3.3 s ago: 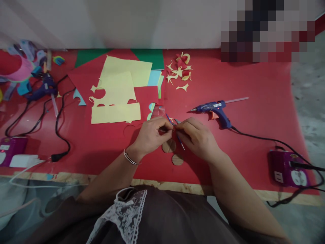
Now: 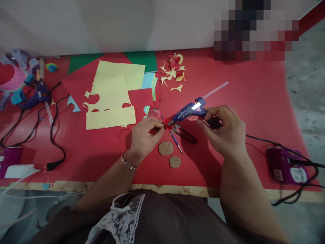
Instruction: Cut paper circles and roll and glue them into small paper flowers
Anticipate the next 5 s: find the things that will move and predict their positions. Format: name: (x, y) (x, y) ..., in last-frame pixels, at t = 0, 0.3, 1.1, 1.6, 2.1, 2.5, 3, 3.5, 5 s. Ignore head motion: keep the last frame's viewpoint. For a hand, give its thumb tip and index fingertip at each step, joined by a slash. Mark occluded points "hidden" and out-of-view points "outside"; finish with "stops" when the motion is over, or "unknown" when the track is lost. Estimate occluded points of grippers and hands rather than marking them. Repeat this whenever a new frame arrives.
small red and yellow paper flower: (166, 123) (166, 123) (166, 122) (166, 122) (165, 121) (163, 119) (156, 118) (163, 123) (172, 126)
blue hot glue gun: (194, 109) (194, 109) (195, 109) (195, 108) (195, 109) (196, 107) (204, 108) stops
left hand: (162, 127)/(164, 130) (163, 126)/(164, 129) (162, 126)/(164, 129) (161, 125)/(163, 128) (161, 125)/(163, 129) (159, 123)/(161, 126) (157, 121)/(153, 122) (160, 125)/(160, 127) (170, 131)/(170, 135)
right hand: (200, 121)/(207, 122) (200, 121)/(206, 123) (202, 120)/(208, 124) (202, 120)/(209, 124) (202, 121)/(208, 125) (201, 118)/(210, 122) (201, 116)/(206, 115) (173, 132)/(168, 132) (178, 125)/(180, 124)

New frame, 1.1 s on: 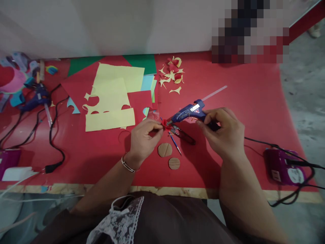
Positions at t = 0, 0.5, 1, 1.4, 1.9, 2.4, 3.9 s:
small red and yellow paper flower: (165, 124) (165, 124) (164, 123) (162, 120) (155, 120) (162, 125) (171, 128)
blue hot glue gun: (193, 110) (194, 110) (193, 111) (195, 109) (203, 110) stops
left hand: (161, 128)/(163, 131) (160, 127)/(162, 130) (160, 127)/(162, 130) (158, 125)/(160, 128) (156, 123)/(152, 124) (159, 127)/(159, 129) (169, 133)/(169, 137)
right hand: (200, 122)/(206, 125) (201, 122)/(207, 126) (200, 122)/(206, 126) (199, 120)/(208, 123) (199, 118)/(204, 117) (172, 134)/(167, 134) (177, 127)/(178, 125)

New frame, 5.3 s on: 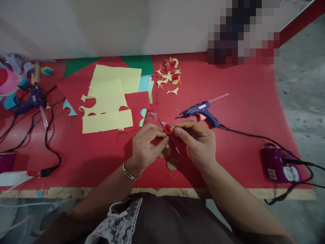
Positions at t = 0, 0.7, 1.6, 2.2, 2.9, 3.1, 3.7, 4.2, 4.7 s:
small red and yellow paper flower: (169, 129) (170, 133) (169, 131) (166, 127) (176, 120) (190, 104) (190, 76) stops
left hand: (167, 134)/(167, 139) (166, 137)/(164, 139) (166, 136)/(165, 139) (163, 132)/(162, 134) (160, 128)/(158, 126) (158, 125)/(156, 126) (156, 125)/(156, 127) (173, 138)/(166, 145) (151, 130)/(154, 131)
right hand: (174, 129)/(173, 126) (174, 133)/(172, 127) (173, 133)/(172, 132) (173, 132)/(173, 130) (181, 125)/(180, 126) (194, 108)/(195, 111) (199, 79)/(201, 81) (208, 115)/(208, 115) (205, 118)/(205, 119)

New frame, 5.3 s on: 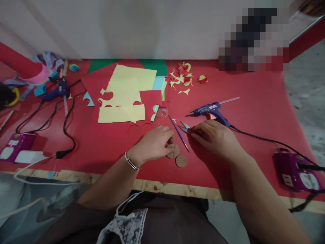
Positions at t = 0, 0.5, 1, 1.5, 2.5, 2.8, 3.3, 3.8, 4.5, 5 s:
larger cardboard circle: (173, 150) (158, 129) (158, 129) (158, 129) (158, 129) (158, 129) (158, 129) (162, 130) (172, 118) (166, 118)
red paper sheet with scalloped edge: (149, 102) (149, 102) (149, 102) (151, 103) (187, 100) (177, 90) (141, 72) (124, 58) (147, 87) (161, 104)
yellow paper strip: (121, 114) (121, 114) (122, 116) (116, 115) (118, 111) (100, 115) stops
yellow paper sheet with circular cutouts: (121, 92) (121, 92) (121, 92) (123, 91) (105, 89) (103, 93) stops
left hand: (170, 146)/(169, 145) (143, 112)/(144, 109) (136, 120)/(135, 112) (136, 116)/(137, 113) (127, 106)/(125, 96) (126, 88)/(145, 99) (145, 93)/(153, 107) (141, 93)/(149, 105) unknown
right hand: (193, 132)/(195, 134) (178, 144)/(180, 142) (171, 132)/(173, 133) (155, 98)/(156, 92) (233, 102)/(241, 98) (231, 99)/(237, 95) (184, 116)/(185, 109) (163, 133)/(160, 124) (169, 121)/(176, 110) (167, 124)/(168, 112)

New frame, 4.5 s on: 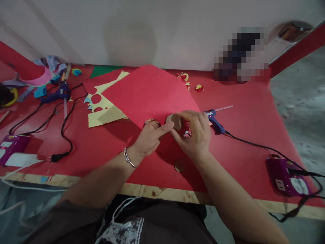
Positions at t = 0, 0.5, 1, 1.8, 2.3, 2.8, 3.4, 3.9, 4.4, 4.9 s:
larger cardboard circle: (174, 122) (168, 122) (167, 124) (162, 119) (170, 123) (171, 124) (164, 120) (160, 115) (164, 120) (169, 117)
thread snips: (187, 134) (187, 134) (187, 134) (187, 134) (187, 134) (187, 134) (187, 134) (188, 135) (187, 123) (184, 117)
red paper sheet with scalloped edge: (149, 93) (162, 109) (157, 109) (157, 108) (162, 110) (162, 110) (158, 112) (158, 105) (156, 110) (154, 112)
right hand: (169, 125)/(175, 115) (167, 128)/(168, 117) (169, 130)/(167, 118) (192, 121)/(191, 124) (177, 124)/(182, 132) (176, 125)/(184, 132) (180, 127)/(184, 129) (193, 138)/(194, 140) (188, 130)/(191, 130) (186, 121)/(185, 130)

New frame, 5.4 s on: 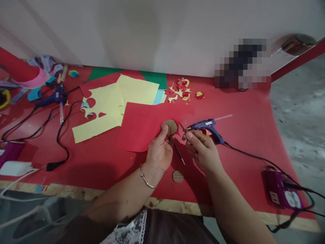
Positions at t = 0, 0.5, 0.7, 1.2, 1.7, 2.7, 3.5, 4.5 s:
larger cardboard circle: (170, 127) (173, 129) (174, 130) (173, 131) (173, 133) (171, 137) (166, 132) (173, 138)
thread snips: (185, 131) (184, 132) (184, 131) (185, 132) (187, 134) (183, 138) stops
red paper sheet with scalloped edge: (154, 123) (157, 123) (158, 123) (158, 122) (159, 120) (163, 122) (155, 118) (168, 121)
left hand: (168, 123)/(166, 125) (171, 125)/(170, 127) (173, 125)/(171, 128) (174, 127)/(171, 130) (177, 129)/(175, 134) (174, 133)/(155, 148) (169, 128)/(152, 145) (178, 135)/(156, 148)
right hand: (187, 133)/(186, 141) (185, 133)/(187, 143) (186, 132)/(189, 143) (185, 134)/(186, 144) (187, 135)/(189, 147) (183, 138)/(186, 150) (184, 138)/(186, 150) (185, 139)/(189, 152)

